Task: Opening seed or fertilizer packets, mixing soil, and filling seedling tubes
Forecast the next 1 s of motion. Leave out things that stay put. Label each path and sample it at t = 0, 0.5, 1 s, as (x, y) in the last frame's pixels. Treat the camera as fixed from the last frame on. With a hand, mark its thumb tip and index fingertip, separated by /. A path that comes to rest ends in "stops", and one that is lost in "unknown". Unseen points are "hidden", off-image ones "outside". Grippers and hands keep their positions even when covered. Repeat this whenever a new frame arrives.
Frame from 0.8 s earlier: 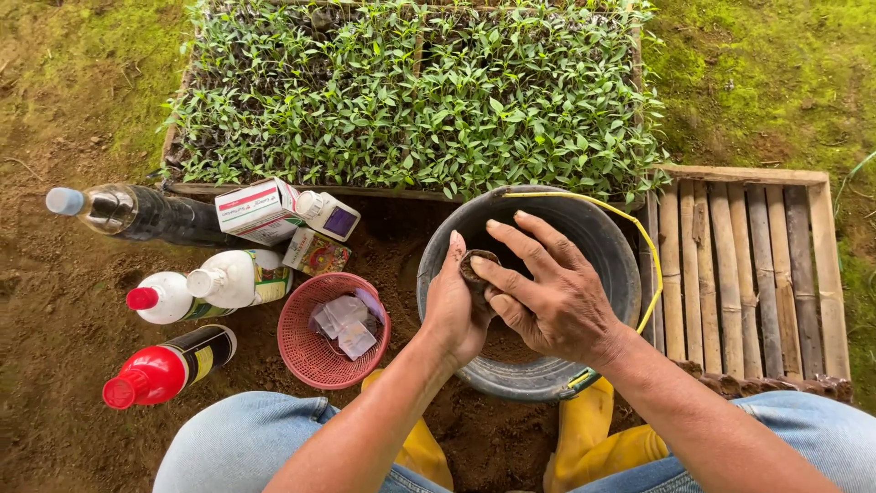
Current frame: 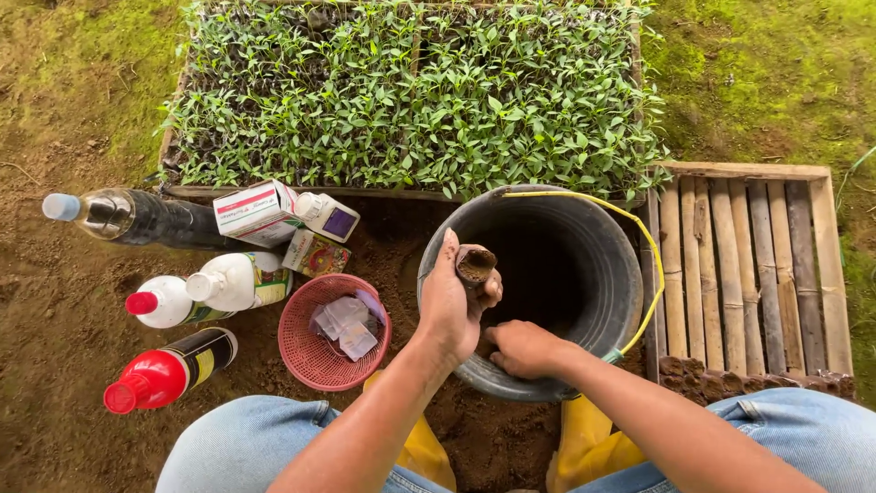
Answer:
small soil-filled seedling tube: (476, 270) (480, 274) (503, 295)
handful of brown soil: hidden (559, 244) (515, 269)
left hand: (450, 232)/(487, 254) (458, 244)/(487, 265) (495, 259)/(510, 280)
right hand: (489, 357)/(490, 347) (559, 197)/(548, 231) (555, 240)/(497, 247)

